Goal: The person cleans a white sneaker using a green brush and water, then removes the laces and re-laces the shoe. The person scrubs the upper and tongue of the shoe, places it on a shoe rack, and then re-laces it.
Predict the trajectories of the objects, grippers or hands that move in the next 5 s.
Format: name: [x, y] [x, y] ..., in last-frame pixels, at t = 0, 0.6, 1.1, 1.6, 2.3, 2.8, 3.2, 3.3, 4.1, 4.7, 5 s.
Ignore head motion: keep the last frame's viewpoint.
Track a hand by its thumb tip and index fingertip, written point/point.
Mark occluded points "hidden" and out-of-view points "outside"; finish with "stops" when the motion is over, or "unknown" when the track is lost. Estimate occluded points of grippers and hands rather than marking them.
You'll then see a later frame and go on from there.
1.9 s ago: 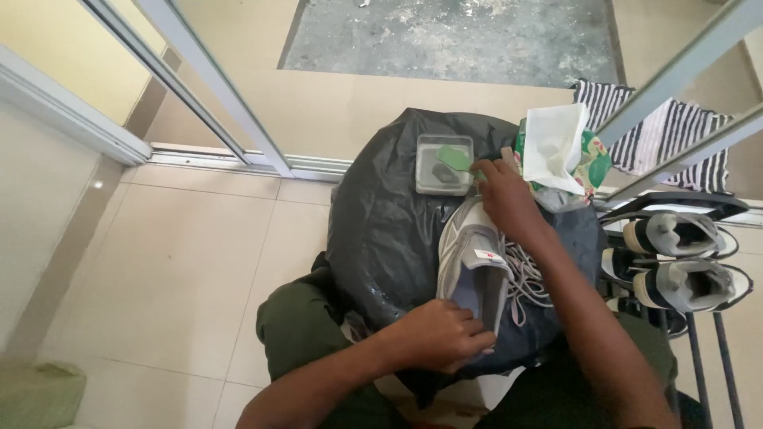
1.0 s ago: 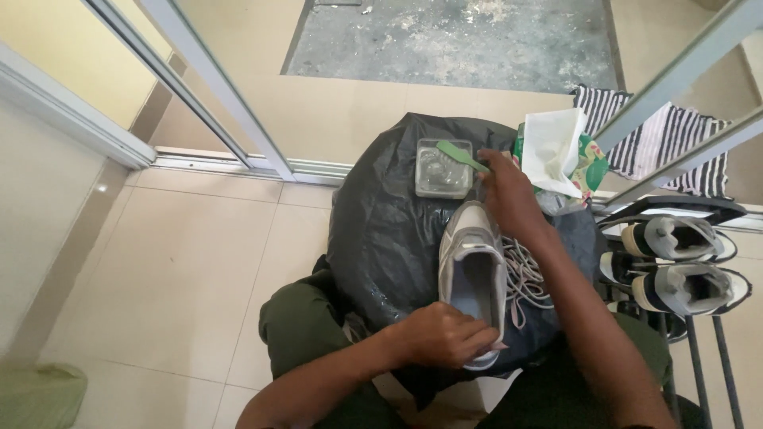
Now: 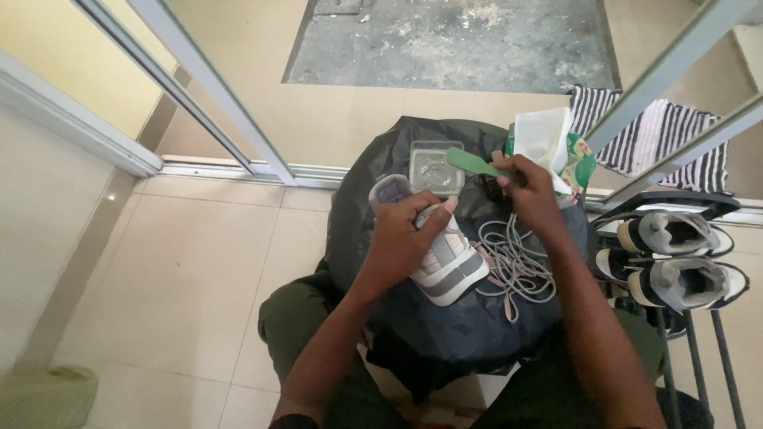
white and gray sneaker: [436, 248] [423, 259] [426, 258] [427, 256] [431, 261] [436, 264] [436, 268] [436, 269] [443, 269] [438, 269] [437, 270]
green scrub brush: [477, 166] [493, 245] [488, 249] [483, 259] [494, 257] [499, 252] [500, 262] [497, 262] [500, 269] [485, 298] [501, 255]
left hand: [449, 205]/[447, 214] [436, 218]/[432, 230] [437, 217]/[434, 232] [438, 216]/[434, 233] [444, 222]/[442, 236] [450, 229]/[448, 243] [451, 231]/[448, 245] [450, 230]/[448, 245] [459, 232]/[455, 248] [455, 233]/[451, 249] [452, 231]/[448, 247]
right hand: [498, 178]/[493, 164] [506, 240]/[507, 233] [497, 243]/[496, 236] [493, 253]/[492, 245] [505, 249]/[505, 240] [511, 246]/[512, 238] [511, 253]/[512, 246] [508, 255]/[509, 248] [512, 259]/[511, 251] [501, 287]/[503, 277] [518, 249]/[522, 241]

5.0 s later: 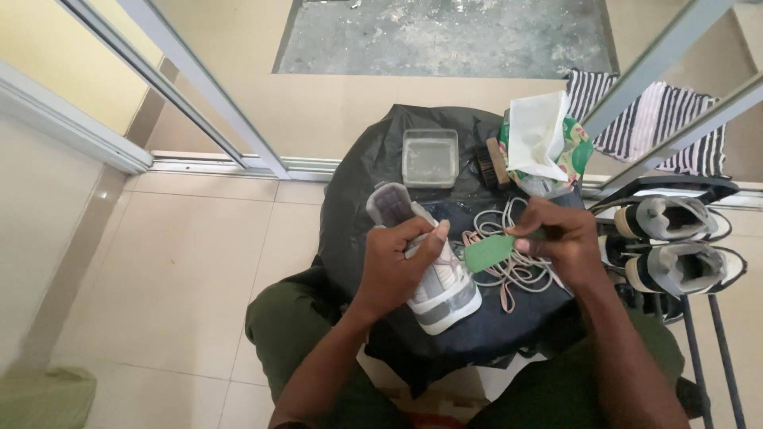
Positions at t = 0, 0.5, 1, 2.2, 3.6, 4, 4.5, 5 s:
green scrub brush: [496, 249] [492, 266] [488, 281] [492, 262] [494, 263] [492, 268] [494, 264] [493, 260]
left hand: [444, 226]/[440, 243] [442, 225]/[441, 246] [446, 225]/[443, 246] [438, 218]/[438, 241] [426, 213]/[428, 239] [432, 217]/[434, 242] stops
right hand: [514, 242]/[517, 234] [504, 257]/[505, 251] [504, 269]/[505, 260] [503, 252]/[505, 247] [502, 253]/[504, 246] [501, 257]/[501, 249] [503, 251]/[502, 244] [501, 249]/[505, 243]

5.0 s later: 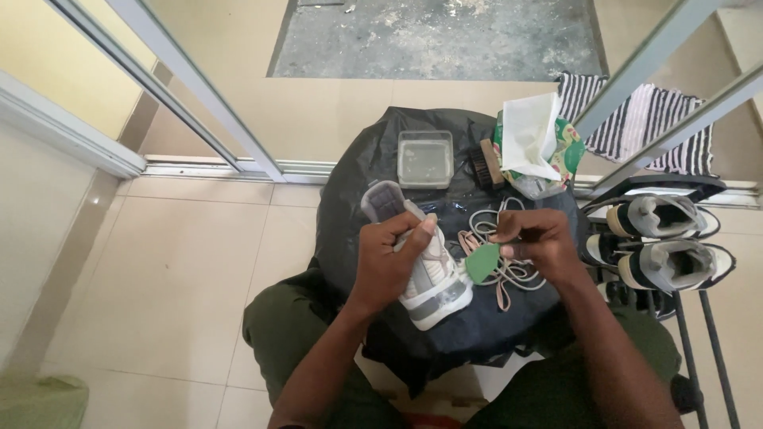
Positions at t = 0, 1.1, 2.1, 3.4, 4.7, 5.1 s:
white and gray sneaker: [422, 262] [423, 263] [423, 264] [430, 261] [436, 262] [436, 269]
green scrub brush: [488, 259] [490, 258] [491, 262] [476, 314] [490, 281] [488, 287]
left hand: [431, 215]/[432, 242] [431, 216]/[432, 242] [431, 215]/[432, 242] [444, 218]/[442, 244] [459, 237]/[451, 259] [443, 230]/[440, 256]
right hand: [496, 247]/[500, 241] [499, 246]/[500, 241] [500, 251]/[503, 245] [495, 300]/[497, 298] [498, 270]/[500, 265] [499, 278]/[499, 270]

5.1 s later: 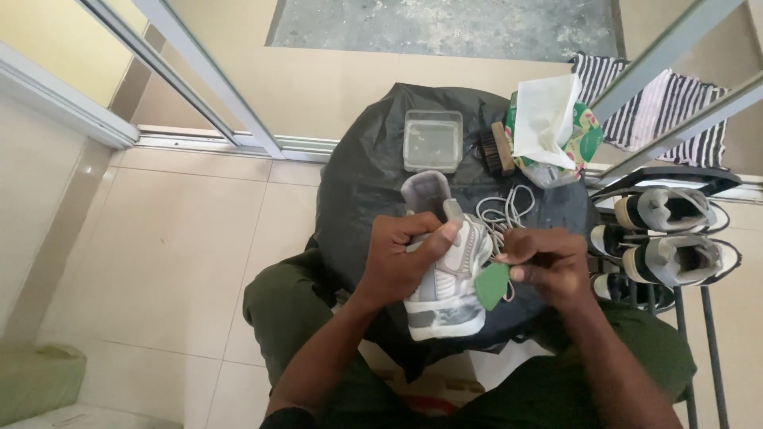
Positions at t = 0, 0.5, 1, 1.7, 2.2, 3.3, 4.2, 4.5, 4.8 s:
white and gray sneaker: [444, 262] [448, 260] [434, 242] [428, 238] stops
green scrub brush: [496, 280] [489, 317] [467, 332] [489, 289] [484, 289] [446, 303] [466, 297] [466, 297] [527, 249]
left hand: [454, 221]/[449, 248] [459, 225]/[449, 249] [455, 217]/[446, 242] [464, 218]/[450, 244] [472, 219]/[464, 230] [480, 214]/[464, 241] [475, 211]/[470, 227] [476, 212]/[470, 225] [477, 214]/[462, 242]
right hand: [508, 272]/[508, 264] [508, 304]/[510, 299] [494, 313]/[506, 324] [518, 277]/[527, 290] [509, 278]/[522, 297] [471, 291]/[477, 303] [486, 295]/[500, 300] [488, 293]/[499, 297] [549, 238]/[559, 247]

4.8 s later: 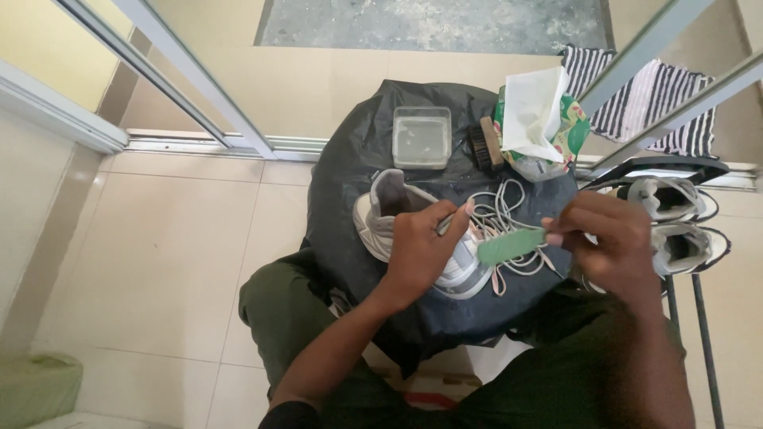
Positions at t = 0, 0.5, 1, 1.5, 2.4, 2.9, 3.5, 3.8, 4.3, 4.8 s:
white and gray sneaker: [422, 235] [422, 234] [418, 238] [422, 240] [422, 238] [421, 236] [424, 232] [429, 236] [451, 238] [423, 251]
green scrub brush: [520, 243] [478, 295] [518, 255] [521, 241] [471, 306] [482, 307] [533, 251] [561, 207] stops
left hand: [469, 210]/[455, 239] [467, 209]/[455, 235] [464, 210]/[456, 238] [470, 216]/[461, 240] [468, 214]/[463, 226] [465, 210]/[456, 236] [464, 207]/[455, 224] [464, 221]/[458, 225] [468, 243]/[472, 212] [477, 226]/[476, 233]
right hand: [542, 232]/[552, 241] [502, 279]/[519, 288] [545, 246]/[547, 247] [541, 230]/[548, 232] [484, 288]/[498, 291] [514, 286]/[520, 304] [568, 236]/[567, 250] [592, 207]/[597, 209] [585, 203]/[593, 206] [592, 207]/[599, 204]

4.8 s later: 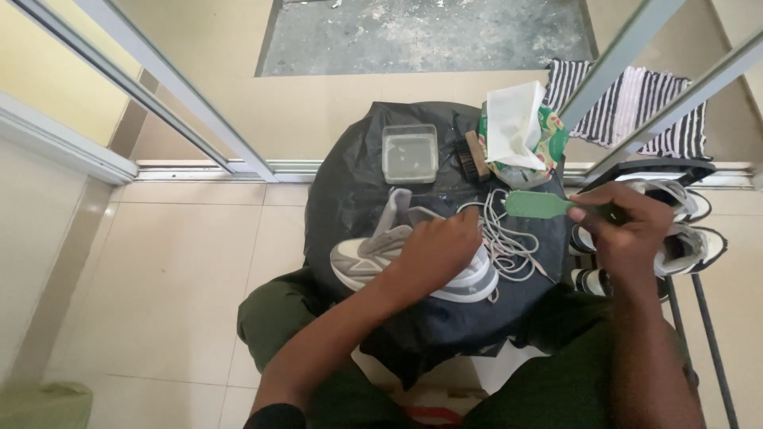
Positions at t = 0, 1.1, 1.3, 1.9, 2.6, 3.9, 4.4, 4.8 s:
white and gray sneaker: [415, 256] [408, 250] [409, 252] [411, 255] [411, 253] [407, 249] [407, 244] [407, 242]
green scrub brush: [545, 206] [533, 225] [513, 260] [485, 273] [515, 249] [466, 277] [456, 270] [461, 268]
left hand: [465, 230]/[464, 237] [483, 244]/[471, 222] [485, 242]/[484, 221] [459, 271]/[457, 275] [469, 263]/[462, 260] [463, 246]/[448, 251] [462, 235]/[443, 241] [458, 231]/[443, 237]
right hand: [571, 205]/[578, 203] [556, 223]/[553, 217] [535, 252]/[528, 247] [508, 255]/[506, 256] [540, 240]/[544, 243] [492, 266]/[494, 267] [483, 260]/[482, 257] [493, 259]/[490, 262]

